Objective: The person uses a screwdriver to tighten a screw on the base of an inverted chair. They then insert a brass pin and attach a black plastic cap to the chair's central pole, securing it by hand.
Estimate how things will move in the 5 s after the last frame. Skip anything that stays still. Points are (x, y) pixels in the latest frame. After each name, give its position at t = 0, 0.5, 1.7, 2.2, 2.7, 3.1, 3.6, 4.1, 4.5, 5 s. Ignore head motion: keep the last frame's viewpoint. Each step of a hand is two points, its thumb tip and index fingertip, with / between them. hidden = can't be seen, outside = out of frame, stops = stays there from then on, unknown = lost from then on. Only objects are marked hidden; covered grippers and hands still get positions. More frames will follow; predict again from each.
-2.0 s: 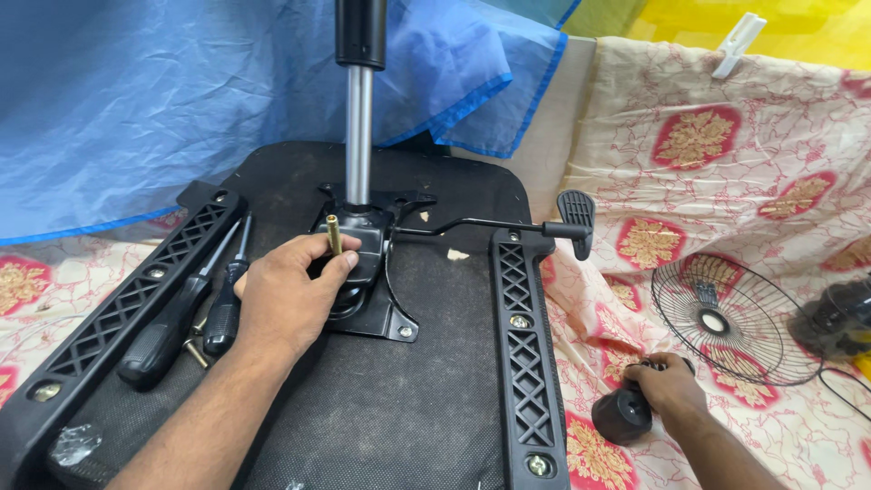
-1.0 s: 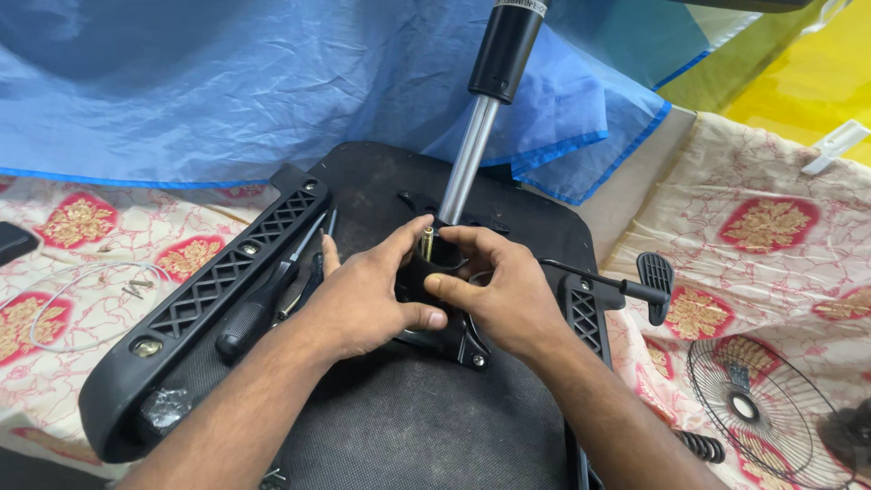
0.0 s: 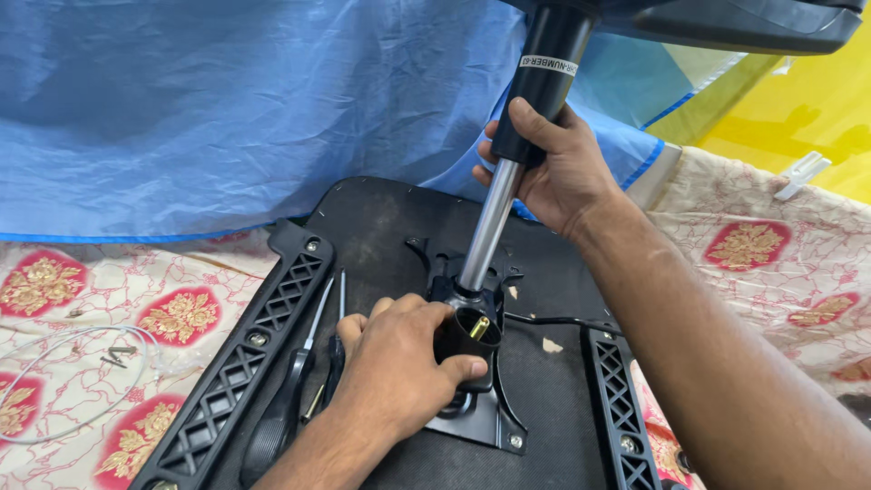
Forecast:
black plastic sleeve cup: (470, 343) (464, 350) (458, 359) (451, 348) stops
black coil spring: hidden hidden hidden hidden hidden hidden (675, 438) (700, 437) (638, 457) (634, 469)
long brass threaded pin: (479, 328) (479, 328) (468, 311) (459, 311) stops
left hand: (480, 374)/(451, 321) (472, 383)/(447, 322) (487, 338)/(468, 318) (480, 227)/(441, 168) (587, 119)/(561, 107) (587, 113)/(552, 101) (585, 118)/(532, 105) (609, 128)/(537, 113) (611, 127)/(539, 112) (597, 113)/(542, 113)
right hand: (517, 102)/(515, 106) (522, 110)/(533, 100) (517, 123)/(527, 105) (527, 124)/(529, 105) (555, 236)/(551, 172) (691, 350)/(677, 330) (674, 457)/(670, 419) (675, 441)/(694, 425) (609, 424)/(595, 412) (593, 462)/(571, 437)

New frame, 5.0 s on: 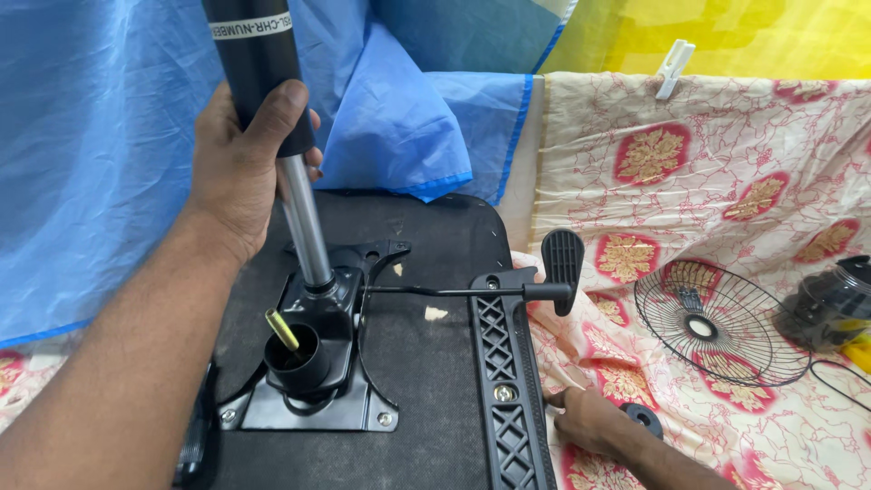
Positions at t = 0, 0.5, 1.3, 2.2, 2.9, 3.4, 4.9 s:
black coil spring: (597, 419) (603, 431) hidden hidden (481, 366) (410, 345) (296, 298)
round metal washer: hidden hidden hidden (590, 390) (436, 359) hidden hidden
left hand: (299, 85)/(290, 97) (300, 94)/(289, 104) (300, 96)/(285, 99) (287, 107)/(275, 107) (275, 102)/(266, 96) (342, 181)/(336, 155) (284, 270)/(319, 342)
right hand: (567, 420)/(546, 398) (572, 410)/(547, 381) (560, 422)/(550, 406) (579, 409)/(586, 398) (431, 374)/(421, 346) (405, 360)/(402, 347) (305, 245)/(310, 222)

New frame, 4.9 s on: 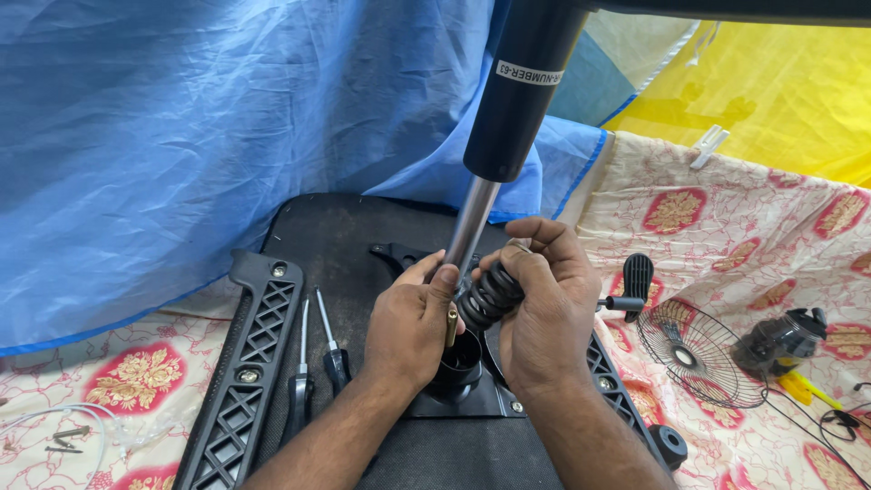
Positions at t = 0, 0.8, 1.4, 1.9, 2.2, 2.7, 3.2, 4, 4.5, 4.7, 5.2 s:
black plastic sleeve cup: (457, 361) (453, 377) (450, 372) (451, 375) (452, 369) (450, 374) (448, 376) (452, 378) (439, 353) stops
black coil spring: (491, 295) (479, 310) (498, 301) (475, 316) (472, 311) (464, 316) (462, 322) (469, 322) (457, 331) (463, 327) (468, 329)
long brass threaded pin: (450, 324) (466, 360) (459, 345) hidden hidden hidden hidden (461, 326) stops
left hand: (453, 270)/(449, 339) (454, 361)/(457, 343) (470, 359)/(459, 346) (464, 355)/(459, 340) (459, 352)/(454, 337) (465, 358)/(463, 299) (465, 363)/(466, 305) (470, 366)/(456, 309) (471, 373)/(459, 313) (469, 377)/(461, 313) (468, 394)/(463, 312)
right hand: (512, 250)/(511, 230) (480, 279)/(480, 262) (504, 267)/(506, 252) (472, 286)/(471, 273) (467, 277)/(470, 265) (459, 295)/(466, 280) (458, 303)/(460, 294) (471, 326)/(466, 286) (469, 345)/(454, 309) (466, 334)/(466, 303) (470, 342)/(478, 317)

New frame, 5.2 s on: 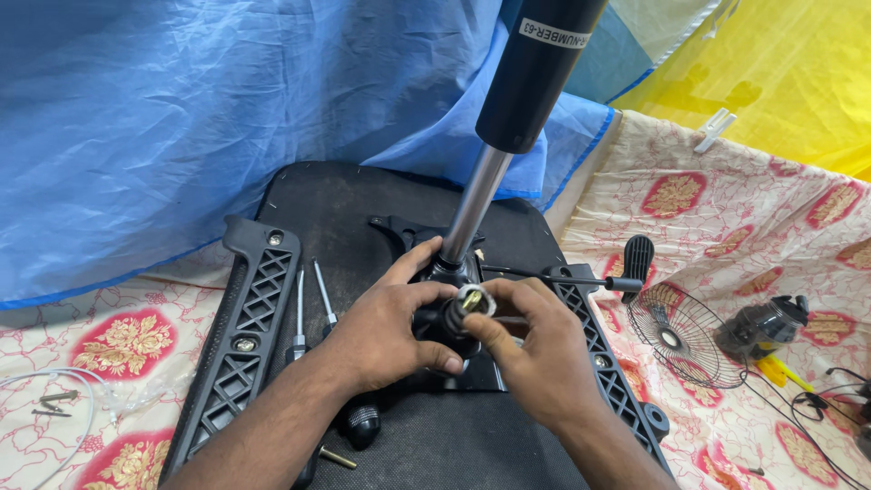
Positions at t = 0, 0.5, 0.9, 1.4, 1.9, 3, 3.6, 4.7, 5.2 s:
black plastic sleeve cup: (438, 331) (438, 327) (437, 328) (438, 335) (445, 345) (435, 337) (447, 350) (456, 348) (456, 348)
black coil spring: (467, 309) (468, 311) (460, 312) (455, 310) (457, 315) (447, 322) (446, 321) hidden hidden
left hand: (465, 375)/(461, 292) (471, 368)/(468, 285) (473, 353)/(468, 291) (464, 346)/(459, 292) (467, 350)/(464, 292) (459, 375)/(457, 295) (464, 334)/(469, 289) (473, 306)/(460, 277) (462, 312)/(452, 298)
right hand: (469, 323)/(477, 297) (464, 317)/(482, 299) (504, 324)/(501, 300) (512, 329)/(510, 317) (472, 279)/(469, 279) (469, 312)/(472, 300) (470, 310)/(473, 297) (479, 284)/(482, 278) (471, 298)/(466, 283)

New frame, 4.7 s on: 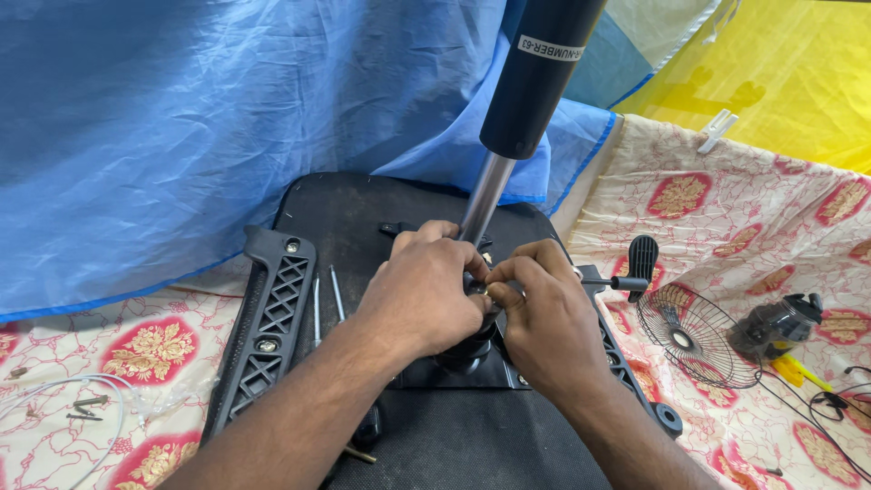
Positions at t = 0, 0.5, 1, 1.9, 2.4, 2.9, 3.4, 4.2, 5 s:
round metal washer: hidden hidden hidden hidden (504, 304) (497, 308) (489, 302) (485, 306) hidden
black plastic knob cap: (666, 419) (666, 419) (666, 419) (666, 419) (666, 419) (667, 414) (658, 404) (592, 301) (498, 339)
left hand: (491, 308)/(478, 281) (481, 314)/(471, 301) (490, 312)/(473, 290) (493, 301)/(478, 298) (499, 303)/(486, 295) (496, 306)/(481, 305) (489, 303)/(477, 301) (505, 321)/(486, 282) (471, 364)/(429, 249)
right hand: (496, 288)/(499, 282) (490, 301)/(485, 287) (515, 289)/(517, 268) (575, 356)/(586, 300) (614, 419)/(620, 390) (597, 430)/(600, 394) (630, 407)/(648, 373) (552, 328)/(563, 239) (495, 353)/(486, 268)

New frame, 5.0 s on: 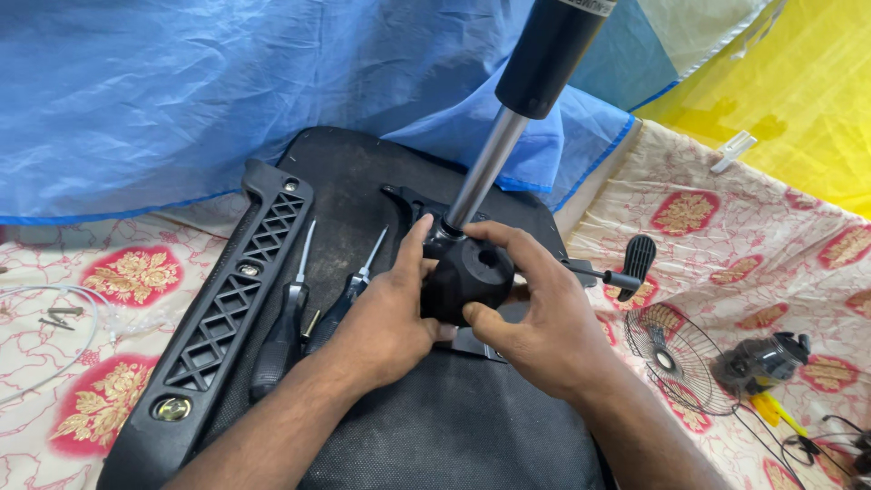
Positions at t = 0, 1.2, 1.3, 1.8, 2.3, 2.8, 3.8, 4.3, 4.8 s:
left hand: (448, 331)/(422, 215) (443, 319)/(430, 238) (451, 319)/(434, 240) (440, 316)/(439, 242) (454, 326)/(439, 246) (453, 322)/(449, 256) (456, 325)/(451, 259) (449, 321)/(450, 259) (463, 326)/(451, 246)
right hand: (471, 314)/(472, 232) (485, 321)/(496, 238) (481, 323)/(494, 240) (479, 330)/(494, 248) (484, 322)/(484, 239) (491, 327)/(474, 240) (478, 313)/(489, 235) (476, 317)/(489, 232) (469, 319)/(501, 245)

